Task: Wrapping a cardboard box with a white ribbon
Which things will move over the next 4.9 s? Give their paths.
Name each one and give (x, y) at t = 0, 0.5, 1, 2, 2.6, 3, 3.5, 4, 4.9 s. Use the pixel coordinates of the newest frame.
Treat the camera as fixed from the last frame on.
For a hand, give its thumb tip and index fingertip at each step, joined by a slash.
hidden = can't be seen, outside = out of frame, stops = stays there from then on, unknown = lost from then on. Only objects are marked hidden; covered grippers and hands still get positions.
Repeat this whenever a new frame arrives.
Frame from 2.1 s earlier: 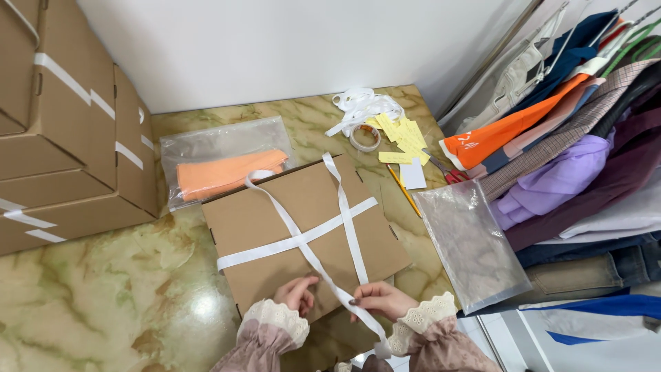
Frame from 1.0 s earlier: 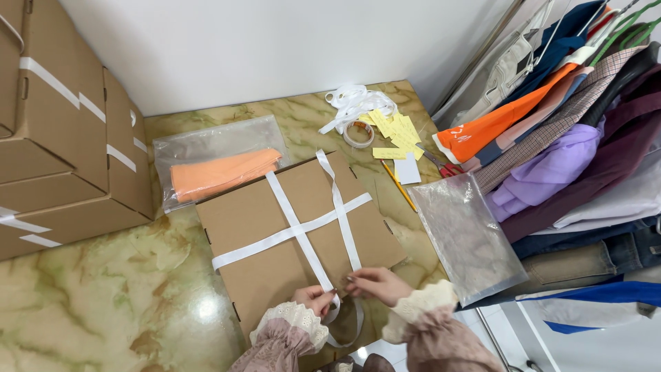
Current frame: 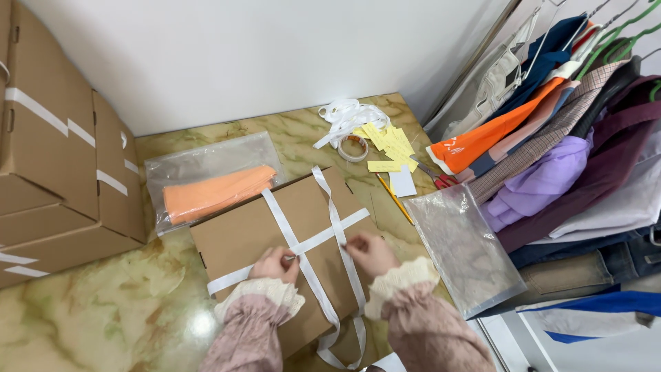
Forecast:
white ribbon: (301, 249) (309, 243) (314, 239) (304, 232) (305, 225) (305, 227) (291, 236) (288, 233) (289, 231)
left hand: (299, 261)/(293, 259) (311, 256)/(298, 240) (309, 241)/(305, 244) (310, 214)/(302, 232) (299, 200)/(294, 199) (300, 199)/(296, 197) (269, 221)/(247, 195) (277, 224)/(249, 196) (275, 229)/(248, 198)
right hand: (346, 250)/(347, 245) (329, 207)/(332, 206) (362, 252)/(363, 254) (314, 235)/(314, 232) (325, 219)/(324, 212) (306, 212)/(307, 211) (302, 208)/(302, 206) (295, 190)/(297, 188) (280, 162)/(283, 160)

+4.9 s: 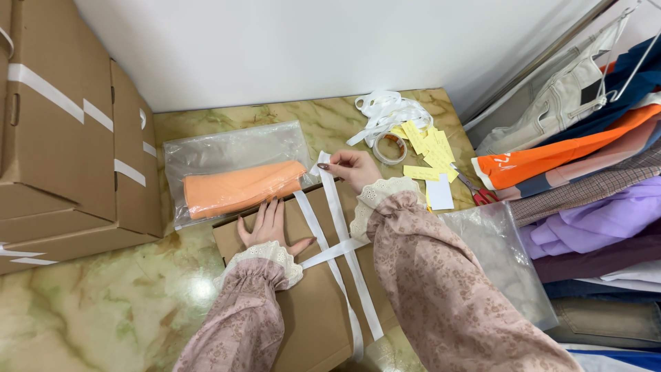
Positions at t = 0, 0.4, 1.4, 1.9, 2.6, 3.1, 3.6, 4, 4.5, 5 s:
white ribbon: (330, 253) (330, 252) (333, 251) (332, 254) (337, 268) (343, 270) (326, 257) (315, 251) (321, 261) (321, 273)
left hand: (308, 241)/(282, 203) (309, 243)/(283, 203) (330, 270)/(316, 260) (359, 339)/(351, 339) (372, 369)/outside (342, 318)/(359, 283) (345, 288)/(353, 286) (346, 290)/(354, 293) (357, 313)/(364, 312) (367, 344)/(373, 344)
right hand: (324, 168)/(328, 167) (320, 156)/(324, 155) (345, 187)/(345, 176) (386, 308)/(374, 285) (366, 342)/(365, 344) (364, 347)/(359, 351) (342, 211)/(340, 212) (326, 202)/(335, 205) (330, 180)/(330, 184) (328, 171)/(327, 172)

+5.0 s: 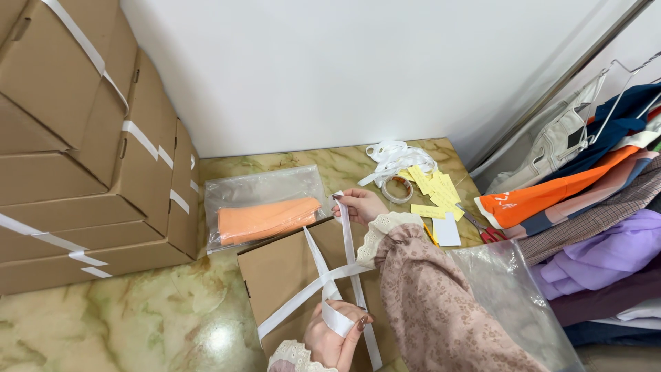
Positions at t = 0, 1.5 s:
left hand: (359, 319)/(367, 326) (329, 236)/(337, 241)
right hand: (338, 199)/(338, 199) (327, 253)/(323, 255)

